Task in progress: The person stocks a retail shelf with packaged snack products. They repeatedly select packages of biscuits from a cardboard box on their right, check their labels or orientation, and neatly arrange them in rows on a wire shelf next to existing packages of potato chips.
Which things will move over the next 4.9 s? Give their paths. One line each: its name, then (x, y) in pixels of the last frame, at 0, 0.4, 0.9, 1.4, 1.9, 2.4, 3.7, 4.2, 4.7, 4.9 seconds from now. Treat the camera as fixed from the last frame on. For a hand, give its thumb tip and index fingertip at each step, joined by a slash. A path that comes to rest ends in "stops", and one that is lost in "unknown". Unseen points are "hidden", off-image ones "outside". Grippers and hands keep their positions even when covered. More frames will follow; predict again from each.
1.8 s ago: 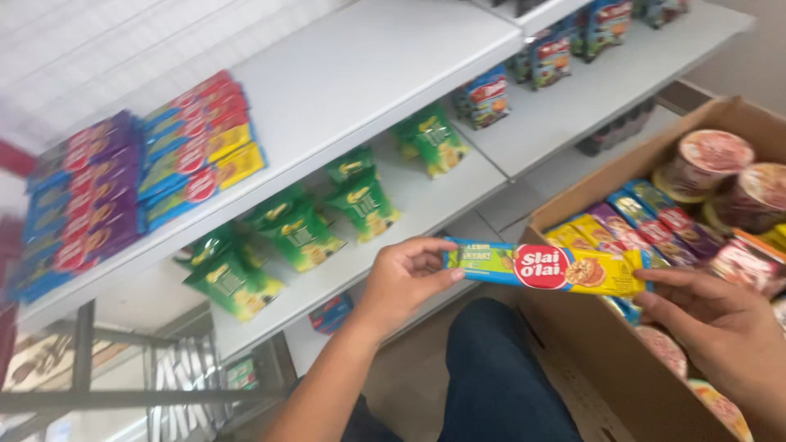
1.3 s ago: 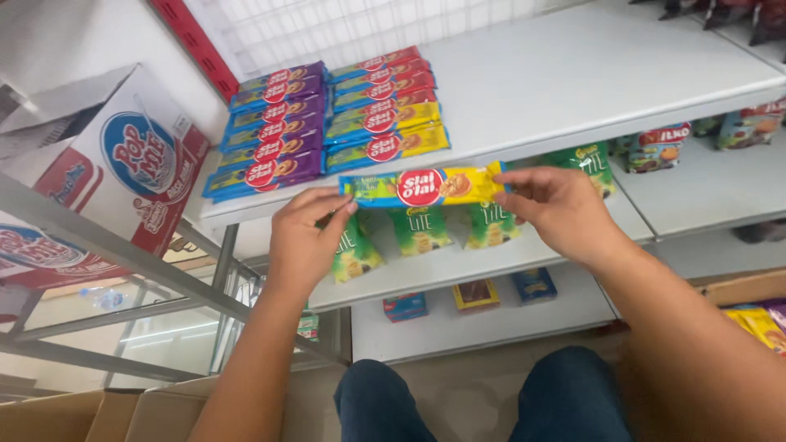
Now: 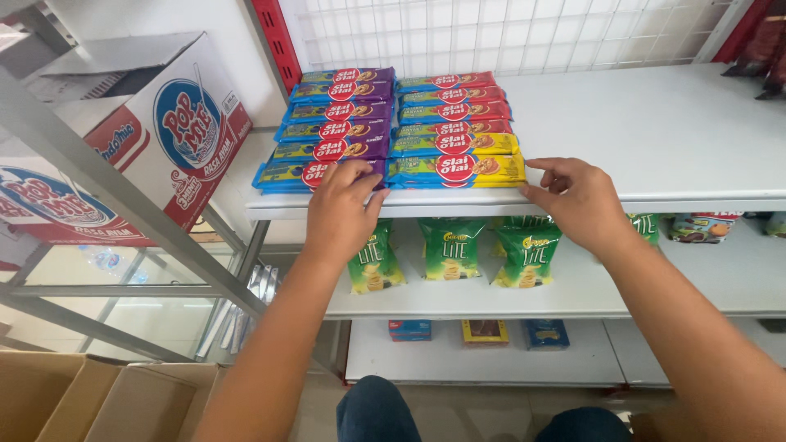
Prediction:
left hand: (384, 191)/(379, 179) (395, 351)/(391, 337) outside outside outside outside outside outside outside outside
right hand: (528, 193)/(531, 167) (644, 392)/(630, 350) outside outside outside outside outside outside outside outside

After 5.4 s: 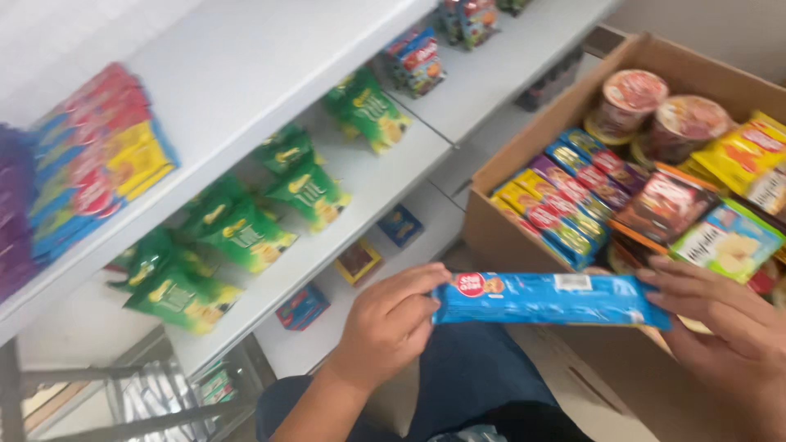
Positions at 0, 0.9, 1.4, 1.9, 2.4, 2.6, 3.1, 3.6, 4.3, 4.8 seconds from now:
yellow and blue Slai O'lai biscuit pack: (548, 300) (102, 137) (56, 86) (74, 87) (91, 95) (88, 96) (82, 91) stops
left hand: (427, 302)/(431, 312) (3, 203)/(6, 188) (8, 145)/(5, 129) (10, 125)/(19, 129) (28, 135)/(34, 135) (25, 136)/(28, 130) outside (260, 350)/(266, 335) (329, 397)/(327, 390) (345, 390)/(342, 379)
right hand: (650, 318)/(652, 298) (174, 112)/(173, 99) (96, 58)/(102, 48) (110, 58)/(121, 58) (130, 70)/(142, 65) (131, 67)/(142, 55) (229, 106)/(215, 80) (488, 327)/(480, 304) (588, 256)/(586, 249) (565, 249)/(580, 250)

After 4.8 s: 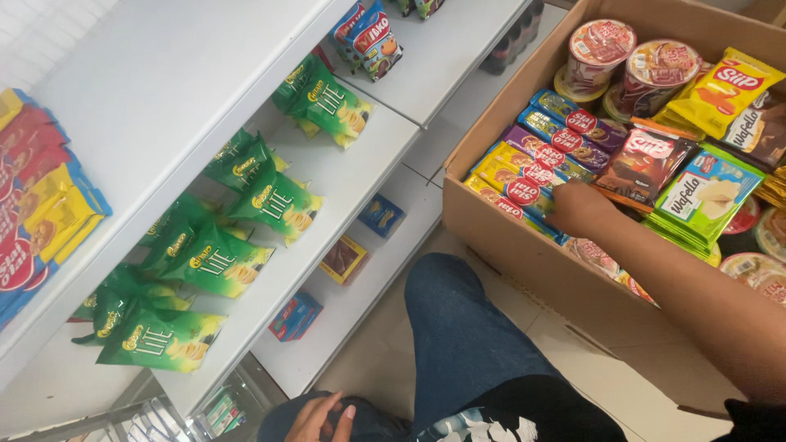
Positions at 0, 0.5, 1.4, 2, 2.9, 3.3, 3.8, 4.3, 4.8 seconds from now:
yellow and blue Slai O'lai biscuit pack: (522, 190) (532, 180) (587, 207) (575, 222) (635, 237) (587, 241) (453, 253) (136, 247) outside
left hand: (349, 404)/(344, 393) (408, 358)/(403, 340) (513, 223)/(513, 213) (493, 214)/(493, 215) (530, 257)/(516, 250) (497, 237)/(492, 226) (357, 272)/(363, 264) (55, 338)/(40, 317) outside
right hand: (547, 220)/(562, 218) (556, 201)/(575, 211) (674, 204)/(677, 192) (672, 221)/(674, 219) (752, 272)/(754, 272) (695, 252)/(701, 239) (562, 252)/(556, 234) (249, 185)/(242, 174) (37, 116)/(32, 102)

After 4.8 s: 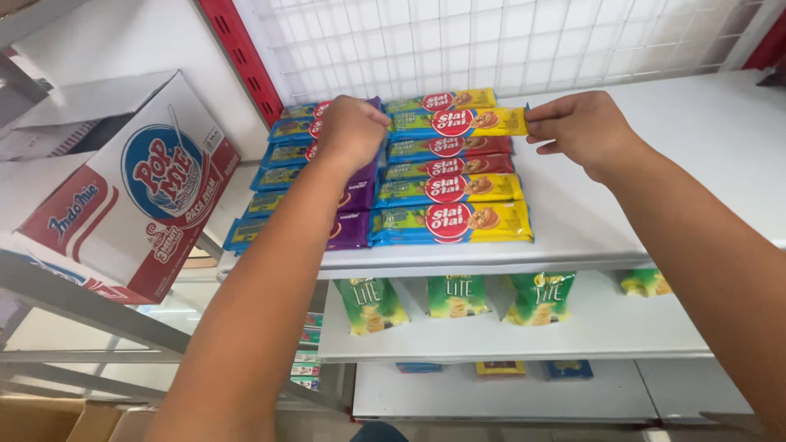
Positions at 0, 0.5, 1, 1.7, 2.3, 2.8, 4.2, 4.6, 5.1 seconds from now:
left hand: (378, 131)/(391, 124) (386, 128)/(379, 124) (380, 147)/(381, 126) (385, 130)/(383, 123) outside outside outside outside outside
right hand: (529, 132)/(530, 119) (505, 123)/(506, 110) (497, 120)/(498, 115) (578, 134)/(579, 122) outside outside outside outside outside

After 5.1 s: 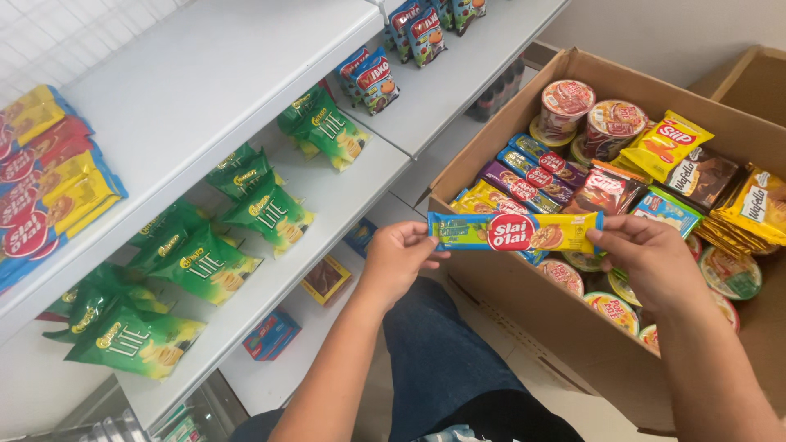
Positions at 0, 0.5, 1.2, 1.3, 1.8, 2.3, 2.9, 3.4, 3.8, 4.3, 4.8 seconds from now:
yellow and blue Slai O'lai biscuit pack: (512, 232) (534, 256) (469, 255) (425, 252) (88, 188) (20, 155) (33, 160) (27, 161) stops
left hand: (436, 238)/(443, 234) (435, 275)/(427, 271) (375, 280)/(362, 264) (329, 281)/(308, 267) (5, 254)/outside outside outside outside outside (241, 361)/(244, 356) (372, 365)/(372, 363)
right hand: (592, 237)/(593, 230) (639, 248)/(637, 255) (563, 248)/(561, 230) (523, 237)/(518, 219) (177, 141)/(180, 122) (101, 116)/(106, 98) (93, 128)/(98, 108) (88, 128)/(91, 105) (91, 110)/(103, 102) (496, 269)/(485, 246) (546, 305)/(537, 289)

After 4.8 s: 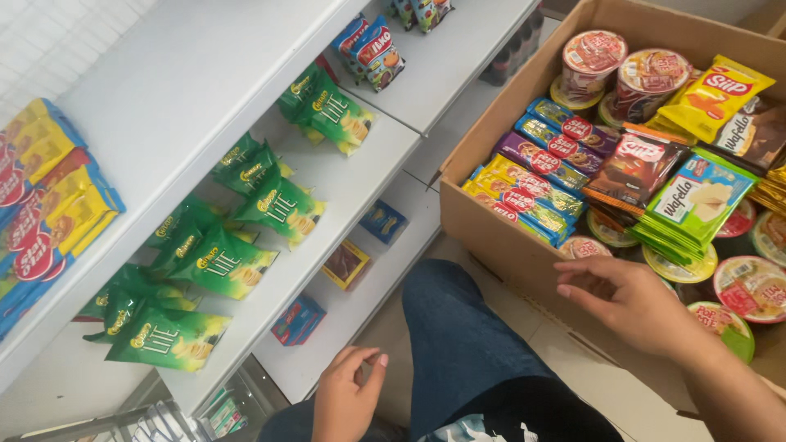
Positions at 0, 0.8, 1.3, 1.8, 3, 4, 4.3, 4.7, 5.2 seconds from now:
yellow and blue Slai O'lai biscuit pack: (519, 200) (519, 200) (519, 200) (572, 152) (581, 209) (631, 220) (618, 234) (520, 226) (180, 225)
left hand: (382, 358)/(383, 355) (390, 369)/(387, 365) (400, 356)/(395, 356) (517, 277)/(503, 257) (502, 198)/(506, 203) (525, 238)/(522, 230) (509, 229)/(511, 221) (421, 234)/(427, 231) (71, 302)/(69, 296)
right hand: (563, 292)/(554, 274) (565, 230)/(567, 236) (551, 226)/(553, 221) (589, 216)/(589, 220) (667, 237)/(678, 226) (739, 254)/(739, 250) (709, 262)/(725, 253) (629, 237)/(628, 208) (262, 172)/(263, 156)

